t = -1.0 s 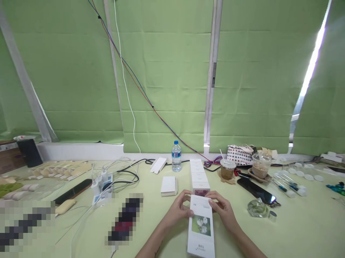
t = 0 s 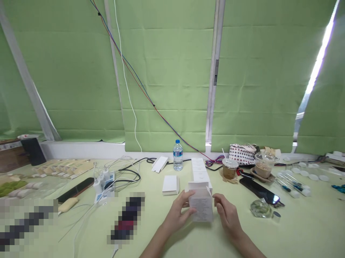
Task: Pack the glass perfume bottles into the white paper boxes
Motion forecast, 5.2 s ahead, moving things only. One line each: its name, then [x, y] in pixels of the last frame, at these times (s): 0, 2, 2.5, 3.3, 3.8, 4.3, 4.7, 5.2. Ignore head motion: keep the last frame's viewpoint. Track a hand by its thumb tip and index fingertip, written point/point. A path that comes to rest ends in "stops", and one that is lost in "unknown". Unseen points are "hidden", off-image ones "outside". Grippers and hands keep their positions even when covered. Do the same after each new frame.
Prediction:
white paper box with green flower picture: [201, 206] [203, 217] [203, 217] [203, 217] [203, 217] [203, 219] stops
white cardboard insert: [170, 184] [171, 186] [164, 175] [193, 211] [209, 196] [209, 193] [207, 198] [205, 202]
left hand: [194, 208]/[194, 193] [169, 190]/[163, 176] [164, 183]/[166, 177] [181, 216]/[192, 205] [186, 203]/[189, 190] [195, 218]/[193, 194] [196, 218]/[195, 199] [196, 219]/[195, 199]

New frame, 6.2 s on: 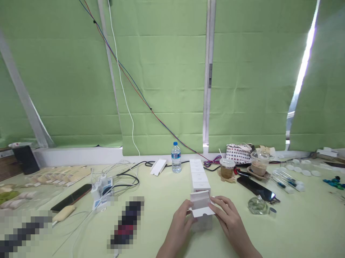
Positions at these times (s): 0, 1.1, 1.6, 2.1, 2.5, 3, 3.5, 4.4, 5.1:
white paper box with green flower picture: [202, 220] [202, 219] [201, 210] stops
silver perfume cap: [272, 212] [272, 212] [272, 210] [272, 208] [274, 202] [271, 197] [274, 205] [260, 199] [251, 193]
left hand: [196, 216]/[196, 210] [196, 208]/[195, 207] [213, 242]/[217, 232] unknown
right hand: [218, 211]/[207, 205] [216, 209]/[211, 205] [269, 201]/[266, 191] [267, 207]/[267, 208] [272, 203]/[268, 200] [273, 202]/[268, 194] [275, 208]/[270, 202] [263, 201]/[262, 201] [255, 194]/[252, 192]

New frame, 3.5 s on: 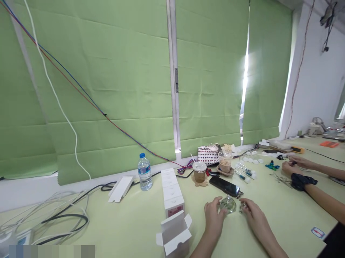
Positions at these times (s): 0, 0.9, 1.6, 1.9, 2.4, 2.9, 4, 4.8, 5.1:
white paper box with green flower picture: [176, 241] [176, 241] [176, 241] [176, 241] [176, 241] [176, 241] [176, 241] [181, 254] [185, 257]
white cardboard insert: [177, 239] [177, 239] [177, 239] [177, 239] [177, 239] [177, 239] [177, 239] [183, 252] outside
round glass perfume bottle: [227, 206] [227, 214] [226, 214] [227, 214] [228, 217] [228, 219] [225, 219] [225, 222] [222, 214]
silver perfume cap: [243, 206] [233, 205] [225, 201] [224, 202] [228, 201] [233, 201] [227, 212] [230, 218] [228, 211]
left hand: [223, 211]/[223, 199] [222, 213]/[225, 202] [222, 214]/[223, 201] [223, 218]/[225, 205] [223, 224]/[226, 209] [223, 226]/[226, 211] [166, 253]/[167, 239] outside/[165, 244] outside/[170, 236]
right hand: [244, 206]/[239, 202] [234, 203]/[234, 204] [227, 200]/[224, 197] [227, 202]/[224, 202] [243, 202]/[242, 197] [233, 200]/[231, 194] [229, 219]/[225, 201] [231, 221]/[225, 203] [231, 218]/[225, 201]

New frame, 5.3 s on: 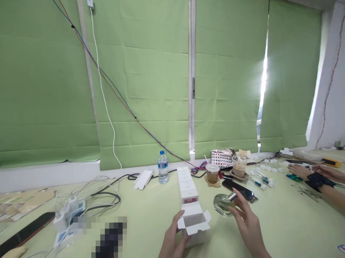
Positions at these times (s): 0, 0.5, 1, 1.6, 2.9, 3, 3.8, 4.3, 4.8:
white paper box with green flower picture: [195, 229] [193, 236] [192, 237] [192, 238] [188, 228] [188, 228] [194, 234] stops
white cardboard insert: [197, 226] [196, 233] [193, 237] [194, 243] hidden hidden [193, 221] stops
round glass perfume bottle: [223, 204] [193, 219] [191, 224] [192, 230] hidden hidden hidden hidden hidden
silver perfume cap: [232, 196] [200, 209] [194, 219] hidden hidden hidden hidden hidden hidden
left hand: [188, 235]/[183, 213] [186, 237]/[184, 214] [185, 233]/[185, 215] [186, 239]/[185, 218] [188, 239]/[183, 217] [188, 238]/[183, 217] [189, 238]/[178, 221] [187, 236]/[182, 224] [186, 238]/[186, 223]
right hand: [232, 206]/[234, 190] [203, 217]/[196, 200] [202, 228]/[189, 212] [208, 237]/[194, 228] [197, 239]/[190, 233] [198, 238]/[191, 232] [209, 221]/[209, 212] [203, 225]/[200, 221] [201, 217]/[202, 207]

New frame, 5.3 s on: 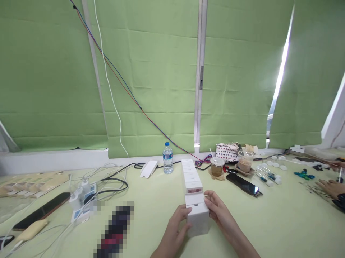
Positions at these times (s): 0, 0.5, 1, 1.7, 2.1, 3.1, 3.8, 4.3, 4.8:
white paper box with green flower picture: [198, 219] [198, 220] [197, 221] [197, 220] [198, 220] [201, 218] [196, 201] [195, 198] [196, 201]
left hand: [189, 222]/[193, 212] [190, 223]/[193, 210] [191, 222]/[192, 210] [185, 220]/[193, 215] [186, 221]/[193, 215] [192, 238]/[191, 221] [191, 208]/[188, 192] [180, 187]/[178, 180] [182, 189]/[184, 182]
right hand: [206, 197]/[205, 196] [202, 207]/[195, 204] [199, 206]/[193, 208] [199, 207]/[192, 205] [201, 212]/[193, 208] [201, 226]/[197, 212] [201, 206]/[195, 192] [195, 206]/[202, 182] [195, 207]/[197, 183]

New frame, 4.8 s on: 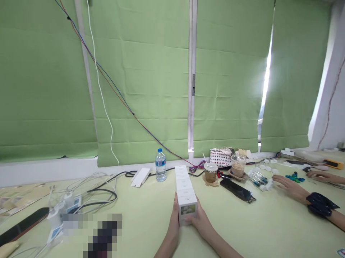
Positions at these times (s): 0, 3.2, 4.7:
white paper box with green flower picture: [189, 211] [188, 214] [156, 193]
bunch of white perfume boxes: [186, 191] [185, 193] [158, 179]
left hand: [174, 200]/[177, 191] [174, 196]/[181, 190] [160, 196]/[155, 186]
right hand: [187, 219]/[190, 192] [191, 191]/[188, 188] unknown

